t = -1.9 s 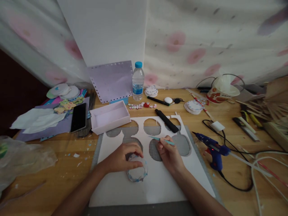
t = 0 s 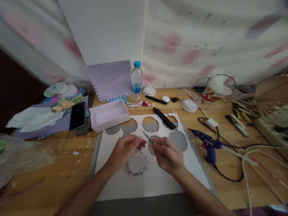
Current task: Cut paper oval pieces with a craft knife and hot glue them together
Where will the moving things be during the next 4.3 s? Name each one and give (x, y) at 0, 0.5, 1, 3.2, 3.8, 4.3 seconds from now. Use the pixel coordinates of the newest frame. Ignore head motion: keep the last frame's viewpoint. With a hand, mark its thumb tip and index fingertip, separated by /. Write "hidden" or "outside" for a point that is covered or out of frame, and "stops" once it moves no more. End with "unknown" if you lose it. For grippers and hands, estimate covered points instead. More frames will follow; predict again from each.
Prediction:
teal tweezers: (154, 145) (123, 163) (129, 169) (134, 154) stops
round white paper craft with blue trim: (136, 164) (136, 164) (146, 150) stops
blue hot glue gun: (207, 142) (207, 142) (207, 142) (174, 129) (166, 135) (165, 133)
left hand: (141, 137)/(145, 145) (123, 144)/(123, 154) (134, 149)/(132, 163) (140, 141)/(139, 150) stops
right hand: (153, 148)/(149, 149) (143, 160)/(146, 164) (181, 151)/(184, 160) (168, 135)/(174, 134) (164, 140)/(167, 139) (164, 140)/(165, 137)

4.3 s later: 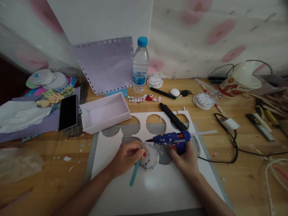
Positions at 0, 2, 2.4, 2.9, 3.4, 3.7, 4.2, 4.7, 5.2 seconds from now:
teal tweezers: (137, 166) (150, 190) (171, 191) (191, 162) (188, 157) (179, 159) (170, 161) stops
round white paper craft with blue trim: (149, 157) (149, 157) (149, 157) (149, 157) (145, 157) (145, 157) (144, 161) stops
blue hot glue gun: (174, 139) (229, 150) stops
left hand: (146, 150)/(141, 162) (153, 159)/(155, 176) (165, 161)/(162, 180) (146, 152)/(146, 154) (137, 148)/(139, 153) (140, 150)/(142, 152) (140, 151)/(143, 155) stops
right hand: (172, 145)/(174, 142) (219, 181)/(237, 189) (164, 171)/(166, 186) (181, 153)/(188, 159) (179, 149)/(185, 155) (171, 153)/(177, 158) (163, 157)/(169, 160) stops

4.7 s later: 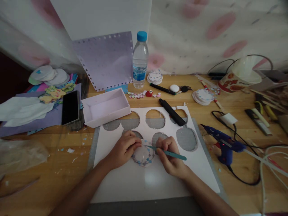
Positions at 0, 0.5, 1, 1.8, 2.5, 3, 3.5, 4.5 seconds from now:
teal tweezers: (166, 152) (167, 152) (167, 151) (165, 151) (166, 150) (165, 150) (170, 146) (164, 160)
left hand: (140, 143)/(142, 147) (140, 144)/(142, 147) (140, 144)/(142, 147) (139, 144)/(142, 147) (139, 144)/(142, 146) (140, 144)/(142, 146) (140, 144)/(142, 147) (148, 168)/(141, 138)
right hand: (159, 149)/(165, 152) (161, 148)/(166, 152) (161, 147)/(167, 150) (159, 148)/(165, 151) (160, 146)/(166, 149) (159, 147)/(165, 150) (163, 142)/(169, 146) (151, 156)/(153, 161)

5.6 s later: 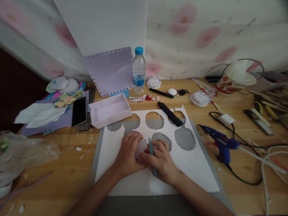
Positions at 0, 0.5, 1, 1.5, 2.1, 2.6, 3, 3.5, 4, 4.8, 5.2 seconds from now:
teal tweezers: (153, 156) (153, 154) (152, 154) (161, 146) (160, 152) (161, 153) (161, 153) (163, 154) (163, 154) (166, 148) (163, 150)
round white paper craft with blue trim: (141, 150) (140, 149) (141, 150) (143, 154) (145, 156) stops
left hand: (142, 158)/(144, 140) (140, 156)/(143, 140) (141, 157)/(145, 136) (145, 162)/(149, 136) (144, 166)/(153, 137) (148, 170)/(154, 136) (152, 167)/(154, 137) (154, 159)/(151, 136) (150, 157)/(151, 135) (145, 168)/(147, 138) (146, 165)/(151, 144)
right hand: (145, 157)/(140, 157) (148, 155)/(142, 156) (148, 157)/(142, 157) (150, 147)/(151, 148) (150, 148)/(154, 155) (151, 148)/(156, 156) (150, 148)/(156, 158) (152, 147)/(158, 156) (152, 147)/(158, 157) (155, 146)/(159, 155) (153, 149)/(158, 157)

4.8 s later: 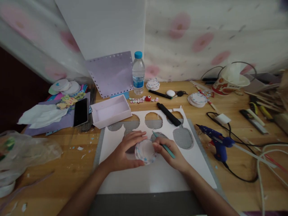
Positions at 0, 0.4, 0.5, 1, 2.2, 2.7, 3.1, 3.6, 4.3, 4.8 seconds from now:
teal tweezers: (165, 146) (162, 148) (162, 148) (162, 147) (169, 127) (151, 122) (143, 124) (133, 124) hidden hidden
shallow pale pink box: (111, 112) (111, 112) (111, 112) (111, 112) (114, 118) stops
left hand: (145, 165)/(147, 137) (145, 163)/(151, 143) (145, 162)/(151, 142) (146, 158)/(150, 140) (113, 135)/(120, 133) stops
right hand: (154, 144)/(158, 153) (152, 147)/(157, 155) (152, 147)/(157, 155) (151, 146)/(155, 154) (159, 123)/(161, 121) (146, 125)/(147, 122) (137, 125)/(137, 123) (134, 125)/(135, 124) (125, 126)/(126, 127) (125, 125)/(125, 126)

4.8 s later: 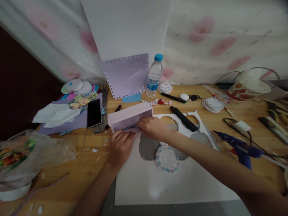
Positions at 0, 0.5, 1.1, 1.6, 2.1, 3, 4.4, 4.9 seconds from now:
teal tweezers: hidden hidden (147, 126) hidden hidden hidden (175, 138) (177, 139)
shallow pale pink box: (130, 119) (130, 118) (130, 119) (130, 118) (130, 118) (130, 118) (130, 112) (130, 112)
left hand: (132, 136)/(137, 134) (131, 136)/(137, 134) (132, 136)/(137, 134) (131, 136)/(137, 134) (131, 136)/(136, 134) (131, 136)/(136, 135) (163, 134)/(166, 130) (161, 130)/(164, 130)
right hand: (142, 127)/(141, 129) (141, 127)/(140, 129) (146, 128)/(146, 128) (139, 127)/(140, 128) (139, 128)/(139, 128) (135, 128)/(137, 129) (178, 141)/(174, 138) (179, 140)/(175, 137)

